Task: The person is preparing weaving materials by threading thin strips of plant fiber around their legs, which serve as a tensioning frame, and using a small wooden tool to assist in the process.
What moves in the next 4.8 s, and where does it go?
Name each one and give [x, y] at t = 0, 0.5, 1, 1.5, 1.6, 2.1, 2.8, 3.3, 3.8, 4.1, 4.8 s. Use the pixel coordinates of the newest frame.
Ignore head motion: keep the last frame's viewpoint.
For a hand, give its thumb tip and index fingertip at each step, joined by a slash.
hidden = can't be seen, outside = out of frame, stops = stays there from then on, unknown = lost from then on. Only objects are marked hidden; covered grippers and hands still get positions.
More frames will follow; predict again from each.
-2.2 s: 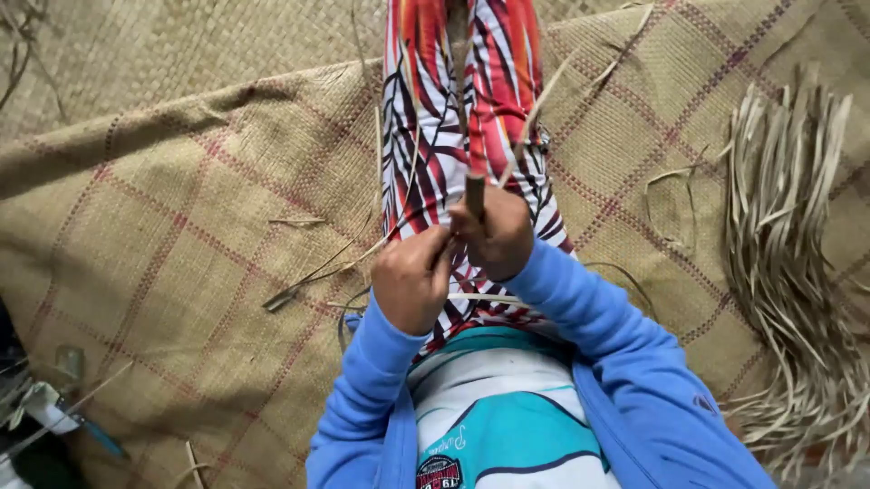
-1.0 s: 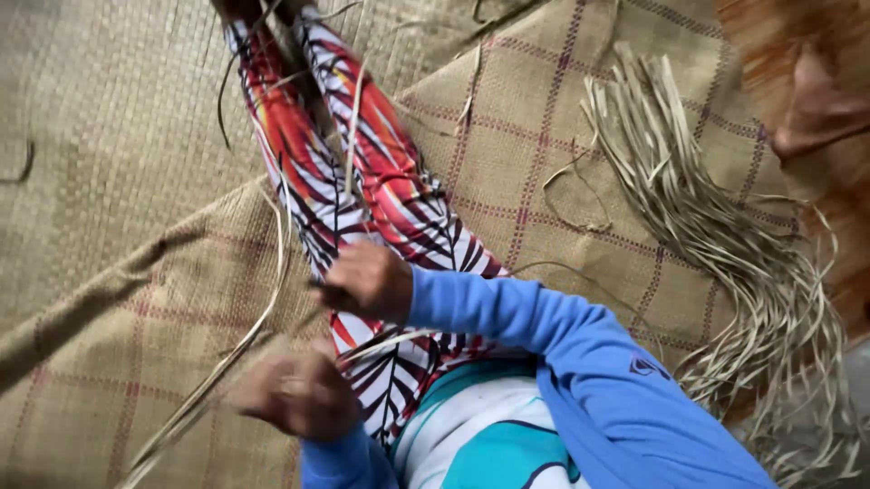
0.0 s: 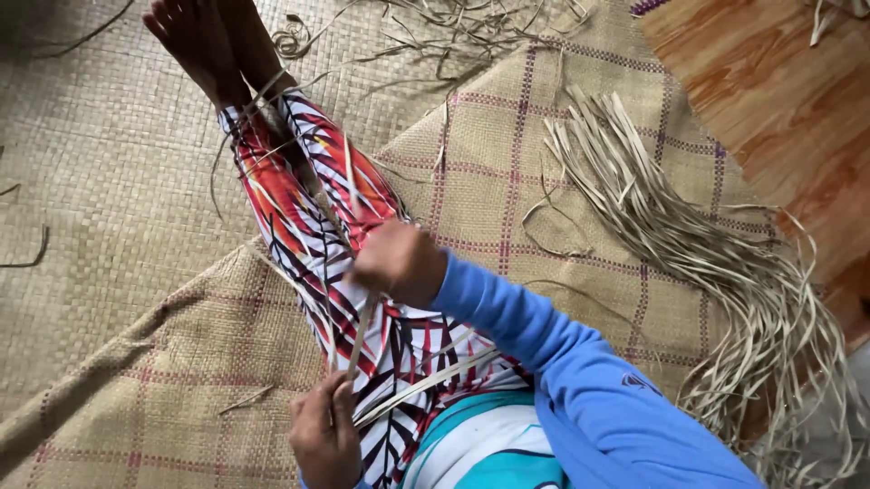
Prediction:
flat wooden stick tool: [364, 278] [339, 350] [335, 314] [380, 245] [379, 242] [368, 255] [381, 259] [375, 265] [343, 308] [346, 309] [347, 317]
long pale fiber strip: [364, 323] [397, 251] [405, 229] [369, 289] [369, 287] [362, 301] [376, 308] [370, 315] [346, 350] [357, 342] [398, 260]
folded pale fiber strip: hidden hidden hidden [432, 382] [432, 382] [401, 375] [352, 404] [427, 411] [306, 410] [320, 388] hidden
left hand: [346, 390]/[345, 378] [338, 375]/[332, 366] [363, 366]/[367, 350] [344, 408]/[314, 397] [339, 417]/[326, 403] [320, 431]/[337, 427] [361, 404]/[351, 397] [442, 412]/[442, 399] [327, 370]/[355, 365] [371, 371]/[374, 359] [370, 332]/[374, 332]
right hand: [353, 278]/[371, 274] [318, 368]/[340, 347] [326, 326]/[361, 315] [360, 250]/[383, 259] [356, 250]/[379, 258] [349, 261]/[377, 272] [363, 275]/[380, 270] [352, 273]/[381, 276] [329, 324]/[349, 317] [329, 322]/[358, 310] [335, 329]/[361, 318]

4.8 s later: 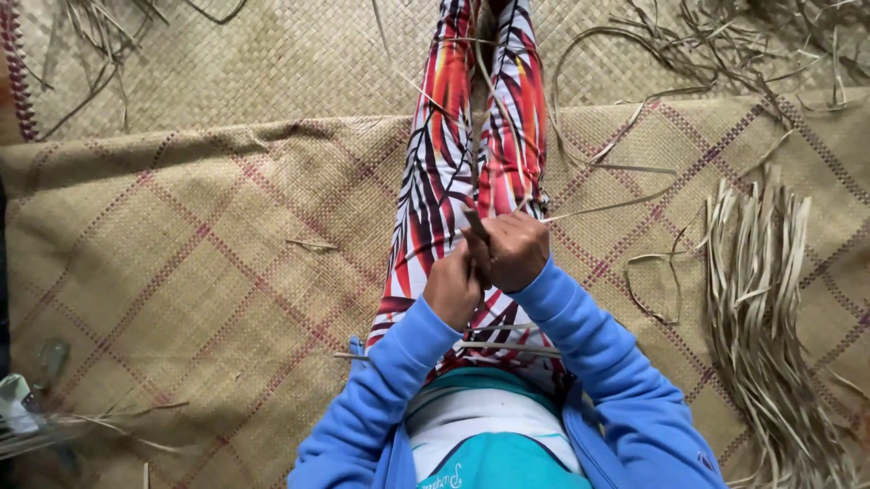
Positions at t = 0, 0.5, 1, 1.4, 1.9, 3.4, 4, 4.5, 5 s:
flat wooden stick tool: [477, 234] [497, 201] [576, 144] [505, 199] [490, 194] [473, 202] [514, 179] [455, 229] [550, 164]
long pale fiber strip: [557, 217] [569, 211] [476, 254] [561, 176] [555, 193] [557, 207] [498, 250] [454, 283] [470, 297]
folded pale fiber strip: hidden hidden [458, 229] [423, 234] [397, 238] [344, 227] stops
left hand: [480, 260]/[484, 263] [489, 258]/[493, 263] [372, 339]/[389, 318] [440, 266]/[422, 223] [477, 280]/[474, 290] [475, 284]/[476, 300] [325, 276]/[307, 247] [453, 296]/[450, 304] [404, 385]/[419, 409]
right hand: [465, 236]/[485, 243] [477, 208]/[490, 216] [561, 146]/[560, 157] [490, 204]/[508, 171] [466, 201]/[485, 210] [457, 213]/[469, 218] [490, 185]/[508, 200] [439, 236]/[460, 246] [539, 169]/[536, 181]

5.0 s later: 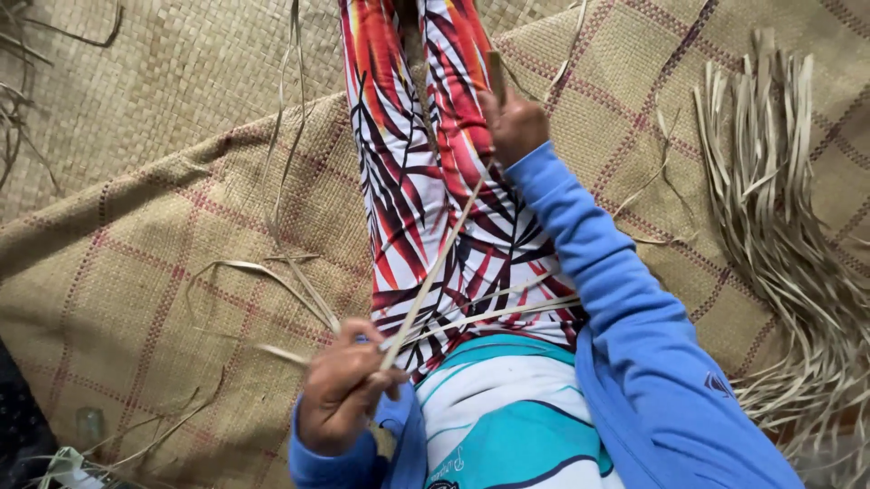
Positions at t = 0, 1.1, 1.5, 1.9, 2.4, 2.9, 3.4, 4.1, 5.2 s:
flat wooden stick tool: [496, 82] [458, 103] [420, 133] [471, 87] [418, 98] [512, 45] [504, 107] [398, 180] [391, 179]
long pale fiber strip: [442, 258] [400, 244] [397, 219] [392, 185] [382, 167] [410, 144] [425, 154] [434, 209] [434, 173]
folded pale fiber strip: [276, 224] hidden hidden hidden hidden hidden [324, 178] [321, 161] [418, 148]
right hand: [485, 92]/[488, 106] [448, 108]/[462, 115] [424, 158]/[415, 157] [469, 111]/[452, 123] [430, 115]/[412, 136] [513, 80]/[488, 62] [500, 89]/[494, 59] [399, 188]/[402, 195] [395, 183]/[407, 218]

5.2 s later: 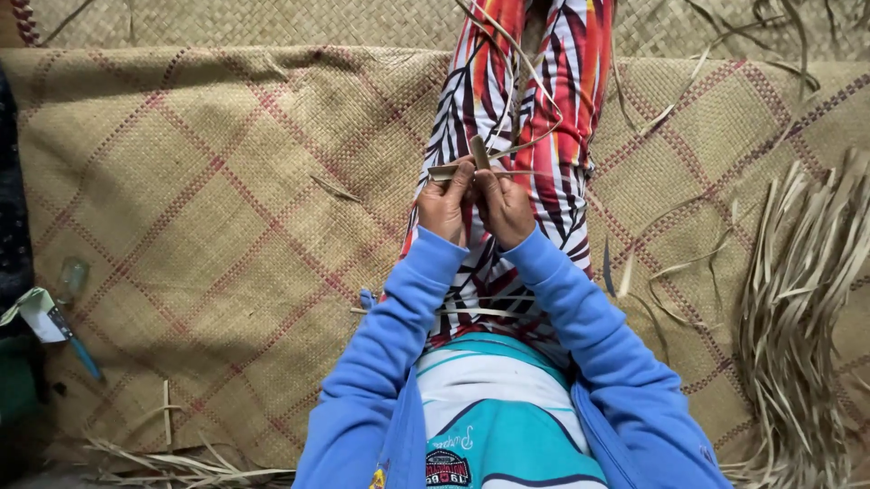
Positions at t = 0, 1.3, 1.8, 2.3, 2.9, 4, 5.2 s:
flat wooden stick tool: [481, 160] [474, 223] [581, 172] [489, 170] [474, 172] [569, 182] [509, 179]
long pale fiber strip: [523, 173] [549, 244] [546, 171] [570, 165] [555, 155] [536, 165] [542, 177]
folded pale fiber strip: [523, 143] [500, 136] [506, 131] [510, 143] [509, 151] [463, 139] [449, 165]
left hand: [470, 167]/[468, 161] [439, 126]/[443, 144] [436, 134]/[445, 154] [444, 149]/[451, 161] [453, 158]/[463, 187] [397, 136]/[408, 161] [494, 177]/[495, 178]
right hand: [484, 166]/[478, 204] [474, 221]/[473, 257] [590, 169]/[567, 198] [502, 166]/[497, 184] [458, 193]/[463, 172] [583, 161]/[564, 208] [511, 180]/[498, 212]

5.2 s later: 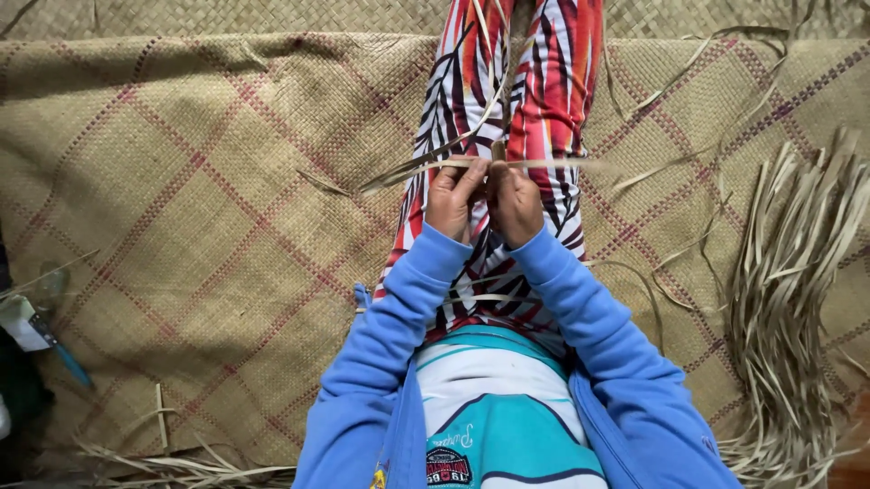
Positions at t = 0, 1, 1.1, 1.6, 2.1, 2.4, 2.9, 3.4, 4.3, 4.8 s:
flat wooden stick tool: [498, 166] [501, 239] [518, 235] [503, 187] [501, 193] [520, 204] [539, 186] [510, 192] [537, 195] [504, 196]
long pale fiber strip: [530, 163] [629, 231] [641, 240] [542, 174] [571, 184] [572, 210] [509, 193] [537, 189] [487, 200] [427, 191]
folded pale fiber strip: [435, 153] [396, 119] [386, 119] [387, 130] stops
left hand: [482, 164]/[483, 165] [421, 113]/[430, 127] [408, 111]/[420, 123] [490, 182]/[498, 185] [471, 167]/[479, 179] [432, 146]/[437, 157] [434, 168]/[462, 158] [486, 185]/[488, 192] [458, 193]/[474, 165] [485, 191]/[488, 197]
right hand: [500, 167]/[487, 201] [502, 250]/[500, 272] [516, 239]/[509, 263] [514, 181]/[498, 222] [511, 186]/[495, 228] [538, 197]/[514, 243] [558, 175]/[532, 224] [524, 185]/[507, 232] [561, 186]/[532, 233] [516, 192]/[500, 236]

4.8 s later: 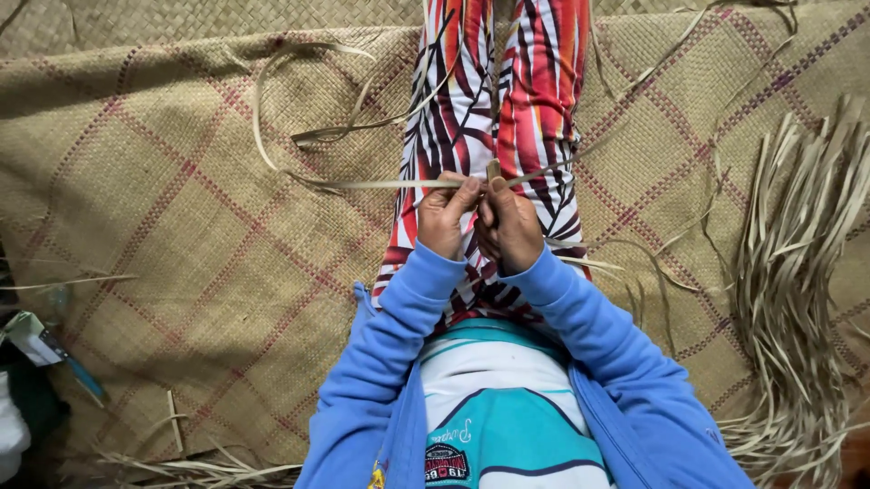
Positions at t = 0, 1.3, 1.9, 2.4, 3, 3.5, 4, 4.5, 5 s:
flat wooden stick tool: [493, 183] [488, 194] [607, 213] [510, 209] [529, 194] [515, 184] [616, 194] [578, 201] [565, 218]
long pale fiber strip: [415, 183] [406, 193] [255, 229] [329, 169] [392, 152] [418, 153] [375, 140] [412, 134] [443, 149]
left hand: [475, 180]/[478, 185] [456, 187]/[468, 191] [293, 165]/[307, 169] [367, 146]/[384, 148] [427, 144]/[442, 143] [456, 148]/[473, 150] [407, 143]/[417, 138] [478, 159]/[483, 163] [529, 182]/[516, 175]
right hand: [506, 178]/[492, 225] [505, 190]/[488, 233] [632, 201]/[576, 243] [551, 162]/[497, 156] [555, 155]/[516, 154] [527, 159]/[516, 200] [658, 157]/[664, 141] [629, 192]/[549, 143] [541, 196]/[539, 164]

